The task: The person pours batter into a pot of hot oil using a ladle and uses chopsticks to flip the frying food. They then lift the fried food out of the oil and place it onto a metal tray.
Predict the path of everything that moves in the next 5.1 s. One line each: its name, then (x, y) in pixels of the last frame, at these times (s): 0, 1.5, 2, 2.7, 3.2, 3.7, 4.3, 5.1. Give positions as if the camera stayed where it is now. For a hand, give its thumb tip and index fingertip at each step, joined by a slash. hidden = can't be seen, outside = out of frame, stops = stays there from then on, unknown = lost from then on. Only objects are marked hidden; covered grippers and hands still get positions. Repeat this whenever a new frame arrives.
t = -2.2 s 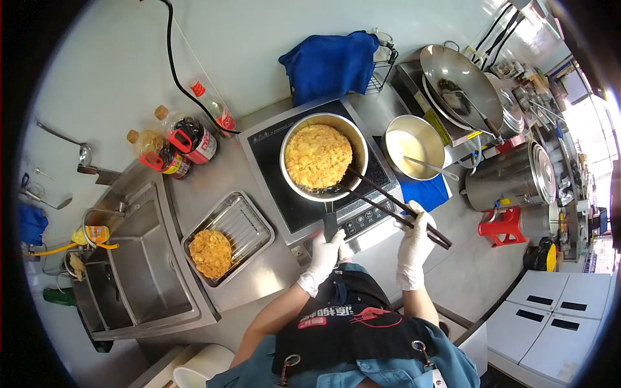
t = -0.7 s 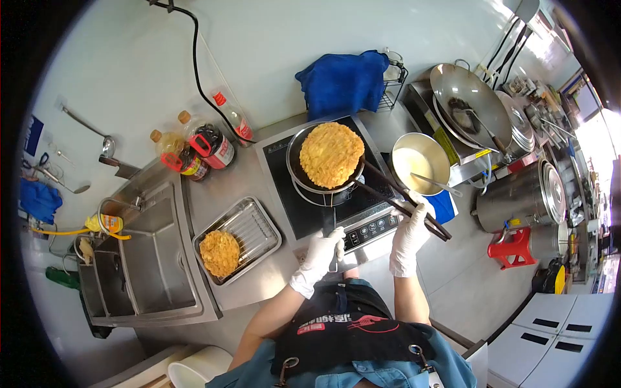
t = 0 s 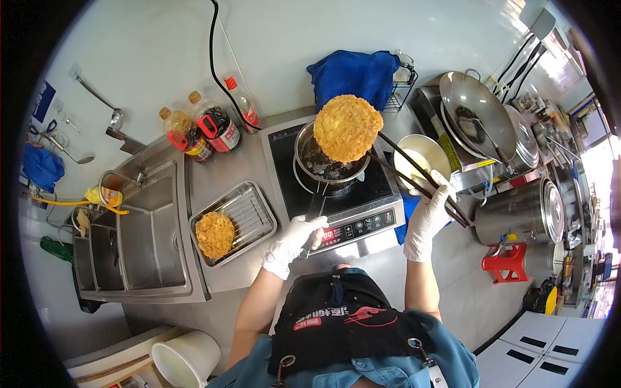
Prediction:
round golden fried egg cake: (346, 128) (348, 132) (348, 132) (350, 132) (349, 132) (350, 132) (349, 132) (358, 136)
pair of long dark chopsticks: (423, 181) (428, 178) (428, 177) (429, 176) (430, 176) (432, 176) (431, 174) (437, 179)
left hand: (325, 220)/(325, 228) (280, 253)/(294, 254) (279, 252)/(293, 254) (279, 253)/(293, 254) (280, 254)/(294, 255) (281, 255)/(295, 255) (299, 244)/(306, 242) (305, 246)/(309, 240)
right hand: (447, 187)/(437, 175) (451, 179)/(438, 166) (451, 177)/(438, 165) (453, 176)/(440, 165) (453, 177)/(440, 165) (457, 176)/(441, 166) (455, 173)/(440, 164) (462, 179)/(447, 166)

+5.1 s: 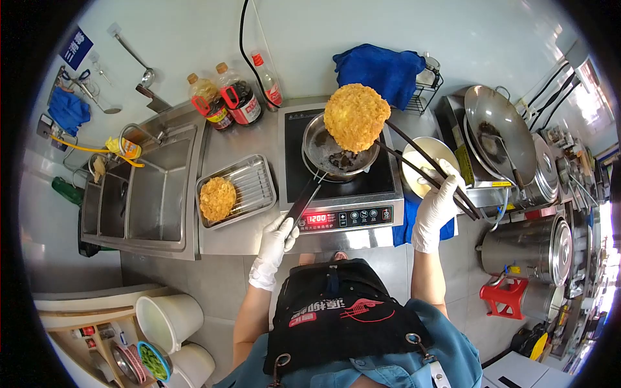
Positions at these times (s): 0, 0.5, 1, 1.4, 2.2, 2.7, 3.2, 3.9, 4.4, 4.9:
round golden fried egg cake: (355, 116) (354, 115) (348, 128) (338, 135) (303, 116) (312, 130) (298, 132) (183, 194) (192, 196) (206, 196)
pair of long dark chopsticks: (432, 173) (436, 175) (430, 182) (417, 188) (407, 192) (402, 197) (394, 196) (228, 205) (236, 204) (251, 212)
left hand: (291, 220)/(297, 216) (263, 227)/(279, 223) (258, 248)/(271, 246) (249, 239)/(263, 239) (236, 231)/(251, 234) (234, 230)/(249, 233) (232, 232)/(246, 234) (200, 255)/(212, 256) (198, 254)/(209, 256) (202, 250)/(213, 253)
right hand: (457, 176)/(446, 162) (464, 180)/(451, 165) (453, 183)/(441, 170) (442, 191)/(434, 177) (440, 209)/(436, 187) (430, 207)/(425, 191) (421, 206)/(415, 189) (240, 200)/(241, 195) (246, 199)/(244, 195) (267, 208)/(261, 208)

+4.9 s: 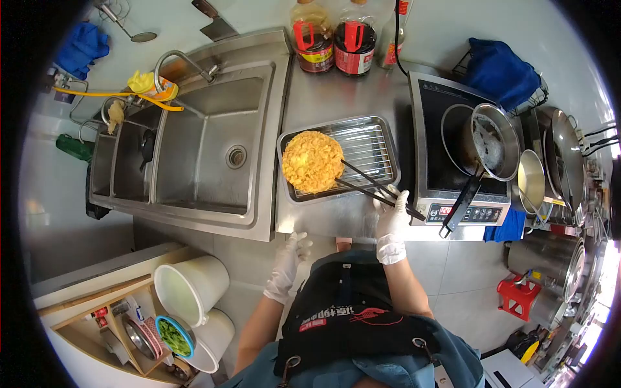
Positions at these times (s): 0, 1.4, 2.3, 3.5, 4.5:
pair of long dark chopsticks: (379, 192) (486, 259) (499, 215) (469, 224) (438, 217)
steel ladle: (536, 209) (536, 209) (535, 196) (550, 225) (552, 241)
left hand: (293, 234)/(306, 236) (481, 278)/(478, 252) (497, 191)/(505, 187) (467, 197)/(475, 196) (434, 189)/(444, 186)
right hand: (407, 193)/(391, 189) (521, 293)/(509, 276) (551, 203)/(547, 201) (574, 242)/(568, 240) (577, 260)/(570, 258)

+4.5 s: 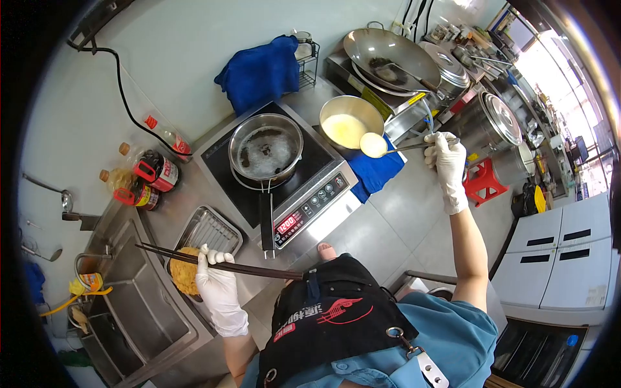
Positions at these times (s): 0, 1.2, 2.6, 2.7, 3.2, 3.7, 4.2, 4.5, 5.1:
pair of long dark chopsticks: (220, 265) (202, 295) stops
steel ladle: (400, 148) (280, 131) (279, 134) (279, 134) (278, 133) (277, 131) stops
left hand: (200, 254)/(203, 247) (184, 289)/(185, 283) stops
right hand: (439, 133)/(430, 140) (311, 107)/(306, 116) (313, 118)/(308, 123) (313, 117)/(308, 123) (312, 119)/(307, 124) (311, 119)/(307, 126) (312, 121)/(307, 126) (311, 121)/(307, 127) (305, 124)/(302, 126)

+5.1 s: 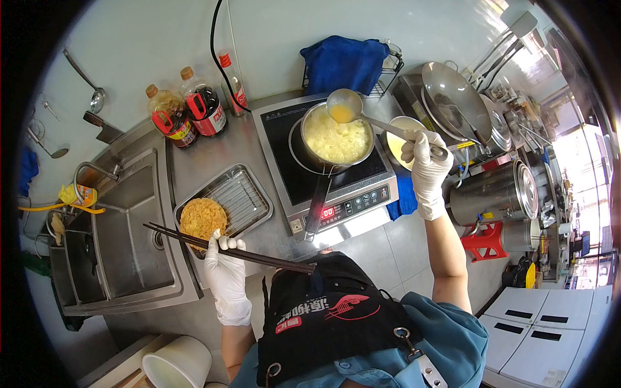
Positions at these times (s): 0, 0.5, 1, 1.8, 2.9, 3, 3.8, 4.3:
right hand: (417, 134)/(409, 134) (415, 135)/(407, 135) (416, 136)/(407, 136) (414, 137)/(406, 137) (409, 138)/(404, 136) (408, 138)/(404, 136) (406, 139)/(403, 136) (405, 143)/(404, 139)

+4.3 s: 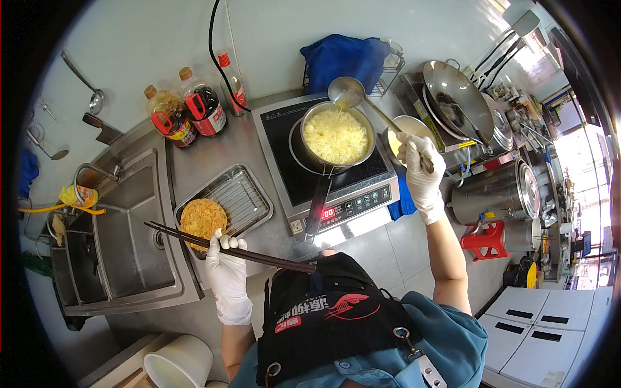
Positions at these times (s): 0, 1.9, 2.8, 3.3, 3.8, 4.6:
pair of long dark chopsticks: (230, 251) hidden (233, 250) (246, 250) (263, 249) (260, 251)
steel ladle: (381, 115) (365, 125) (357, 140) (433, 136) (425, 151) (435, 151)
right hand: (406, 145)/(405, 141) (392, 163)/(390, 155) (381, 188)/(377, 177) (474, 159)/(463, 153) (432, 162)/(431, 159) (466, 156)/(459, 156)

